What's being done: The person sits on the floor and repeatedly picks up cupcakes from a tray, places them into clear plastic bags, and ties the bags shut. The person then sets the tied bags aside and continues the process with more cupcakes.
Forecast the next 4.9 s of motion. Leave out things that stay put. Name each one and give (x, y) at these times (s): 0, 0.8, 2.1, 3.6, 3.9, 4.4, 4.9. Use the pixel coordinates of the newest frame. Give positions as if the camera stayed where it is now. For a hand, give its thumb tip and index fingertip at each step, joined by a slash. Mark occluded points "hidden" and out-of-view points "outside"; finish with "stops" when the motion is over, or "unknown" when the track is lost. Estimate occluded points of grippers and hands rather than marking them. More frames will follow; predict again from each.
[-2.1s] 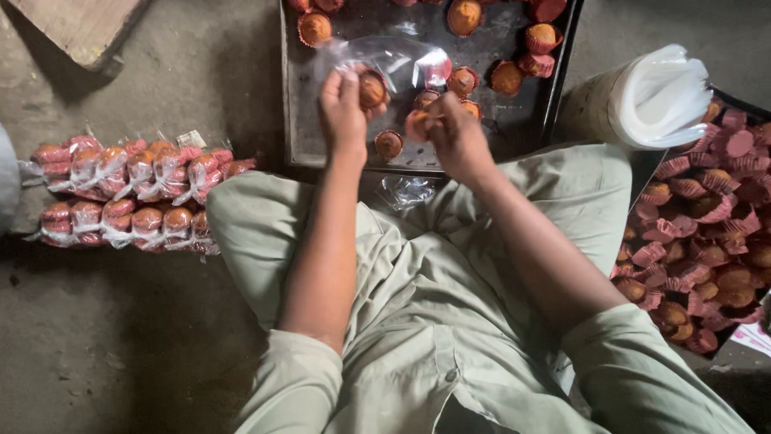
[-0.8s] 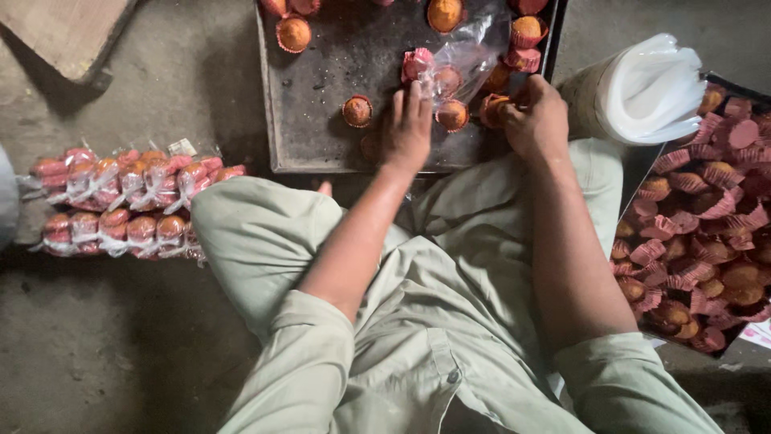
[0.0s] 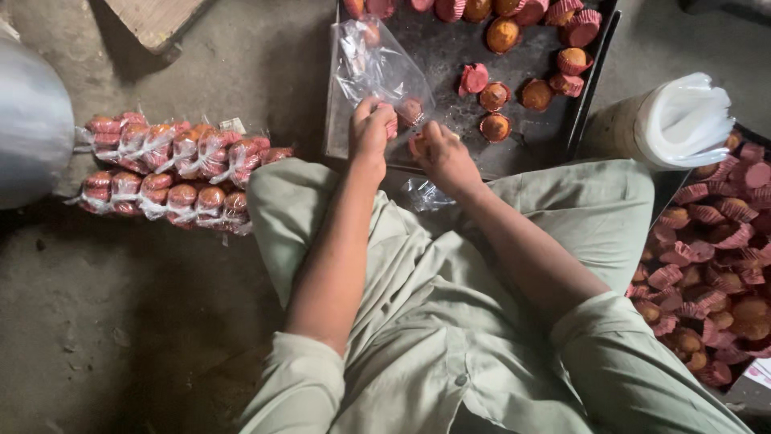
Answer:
clear plastic bag: (376, 70) (451, 88) (507, 143) (370, 65) (359, 70) (380, 67) (390, 78)
cupcake in pink liner: (418, 146) (478, 149) hidden hidden hidden hidden hidden
cupcake in pink liner: (410, 111) (410, 111) (410, 111) (410, 111) (399, 99) (432, 145) (430, 147)
cupcake in pink liner: (573, 60) (573, 60) (573, 60) (439, 136) (448, 135) (462, 134) (455, 133)
left hand: (391, 110)/(388, 106) (431, 106)/(433, 137) (496, 152)/(520, 149) (330, 72)/(347, 37) (326, 74)/(338, 39) (343, 68)/(356, 33) (355, 77)/(368, 47)
right hand: (413, 147)/(427, 136) (484, 146)/(519, 129) (463, 165)/(454, 152) (443, 150)/(448, 138) (411, 132)/(419, 105) (452, 148)/(478, 124) (439, 156)/(460, 126)

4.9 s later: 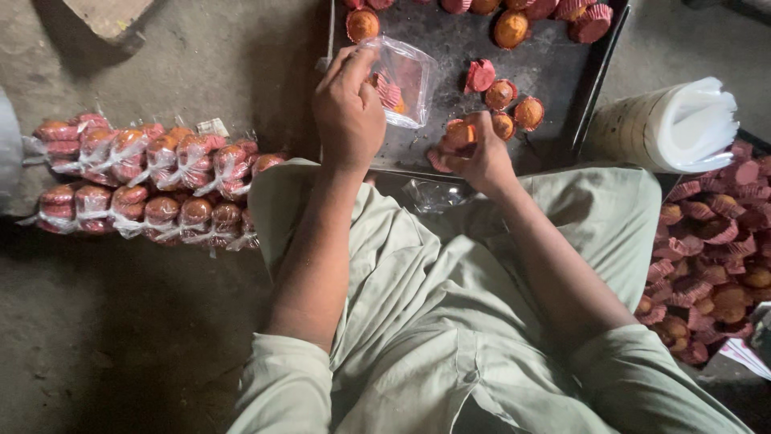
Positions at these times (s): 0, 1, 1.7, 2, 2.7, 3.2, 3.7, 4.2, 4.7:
clear plastic bag: (399, 82) (512, 140) (593, 239) (589, 227) (562, 239) (493, 290) (567, 220) (596, 257) (582, 250)
left hand: (359, 80)/(374, 48) (489, 161)/(528, 143) (673, 336)/(679, 336) (672, 312)/(676, 312) (551, 253)/(556, 229) (467, 291)/(467, 305) (570, 271)/(573, 256) (578, 286)/(628, 248) (596, 283)/(628, 277)
right hand: (441, 157)/(462, 124) (492, 180)/(488, 153) (576, 293)/(575, 276) (582, 304)/(583, 287) (583, 273)/(600, 260) (535, 318)/(525, 293) (564, 274)/(589, 241) (612, 273)/(619, 266) (600, 301)/(589, 276)

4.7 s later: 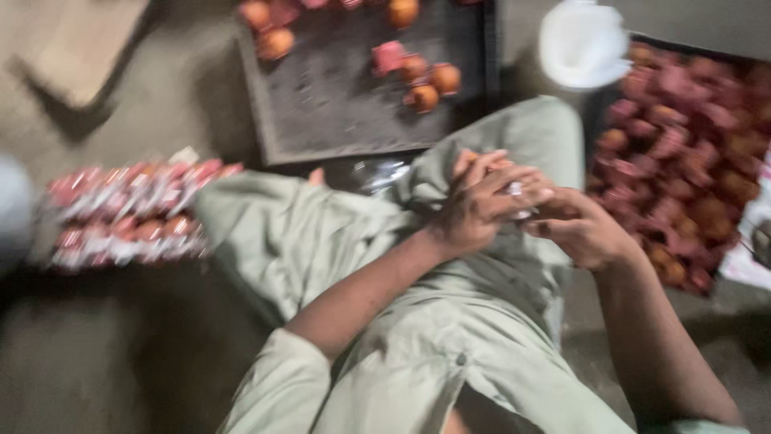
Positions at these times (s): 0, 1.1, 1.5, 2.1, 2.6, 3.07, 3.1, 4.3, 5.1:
clear plastic bag: (500, 181) (235, 222) hidden hidden hidden hidden hidden hidden hidden
clear plastic bag: (378, 176) (378, 176) (378, 176) (403, 162) (405, 135) (380, 156) (374, 157) (392, 154) (403, 151)
left hand: (522, 209)/(547, 194) (211, 184)/(223, 188) (228, 204)/(230, 185) (396, 172)/(395, 141) (345, 131)/(346, 136) (334, 128)/(331, 144) (334, 130)/(335, 143) (366, 132)/(352, 146) (381, 152)/(386, 152)
right hand: (535, 227)/(520, 206) (445, 159)/(450, 162) (447, 161)/(457, 159) (406, 163)/(401, 155) (456, 111)/(470, 87) (418, 142)/(423, 116) (415, 142)/(421, 117) (416, 156)/(415, 147) (414, 175)/(395, 140)

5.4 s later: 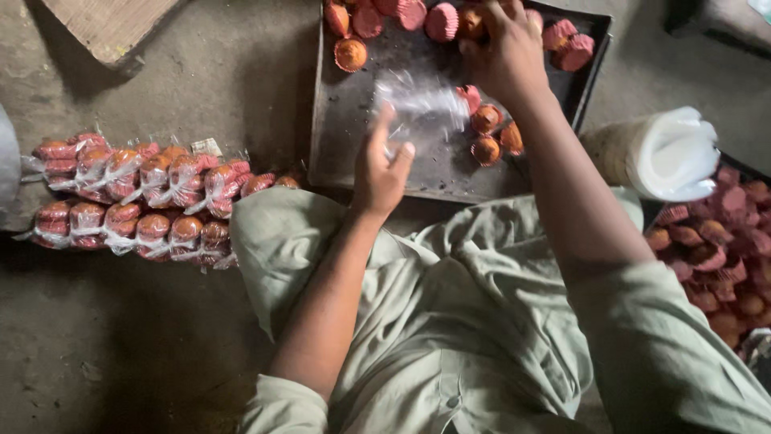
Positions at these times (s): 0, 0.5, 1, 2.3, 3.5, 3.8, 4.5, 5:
clear plastic bag: (416, 102) (372, 78) (420, 118) (399, 115) (416, 125) (409, 149) (490, 171) (458, 166)
cupcake in pink liner: (467, 99) (439, 124) hidden hidden hidden hidden hidden hidden
cupcake in pink liner: (494, 58) (494, 58) (494, 58) (494, 58) (494, 58) (494, 58) (494, 58) (507, 98)
left hand: (408, 143)/(389, 106) (380, 120)/(350, 95) (431, 148)/(411, 118) (418, 155)/(417, 147) (434, 163)/(441, 144) (403, 163)/(400, 163) (475, 174)/(472, 181) (440, 156)/(458, 150)
right hand: (463, 49)/(476, 15) (433, 125)/(446, 108) (432, 175)/(439, 147) (446, 191)/(460, 183) (430, 183)/(471, 141) (493, 183)/(538, 143) (468, 191)/(456, 188) (493, 197)/(477, 170)

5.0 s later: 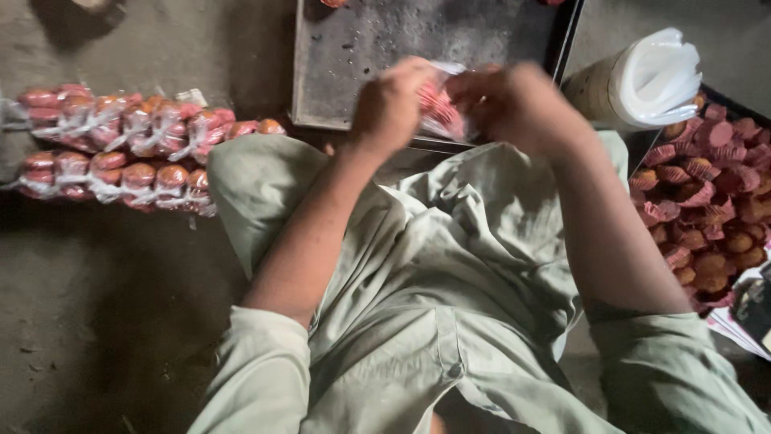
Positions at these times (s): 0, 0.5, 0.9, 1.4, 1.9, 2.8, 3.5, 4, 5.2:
clear plastic bag: (441, 102) (395, 39) (399, 43) (380, 50) (379, 39) (425, 105) (529, 187) (541, 202) (454, 229)
cupcake in pink liner: (496, 79) (503, 78) (492, 85) (479, 94) (464, 80) (428, 104) hidden hidden hidden
left hand: (419, 82)/(437, 75) (358, 42)/(372, 15) (366, 42)/(380, 12) (351, 46)/(362, 13) (347, 35)/(356, 4) (407, 95)/(431, 71) (626, 224)/(643, 231) (622, 267)/(631, 265) (435, 253)/(427, 248)
right hand: (473, 125)/(457, 99) (493, 93)/(516, 71) (488, 117)/(506, 104) (468, 100)/(490, 85) (442, 90)/(468, 68) (430, 130)/(430, 91) (556, 224)/(547, 209) (561, 234)/(579, 214) (485, 254)/(482, 244)

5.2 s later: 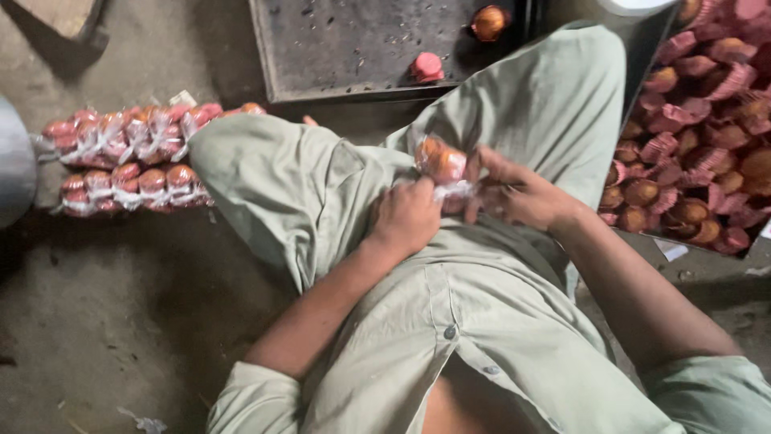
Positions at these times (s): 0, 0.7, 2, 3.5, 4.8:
clear plastic bag: (446, 172) (515, 105) (510, 119) hidden (29, 75)
left hand: (434, 202)/(426, 199) (499, 157)/(494, 155) (547, 160)/(582, 149) unknown
right hand: (479, 191)/(473, 180) (516, 161)/(520, 121) (578, 180)/(556, 155) (453, 124)/(456, 111) (433, 128)/(441, 134)

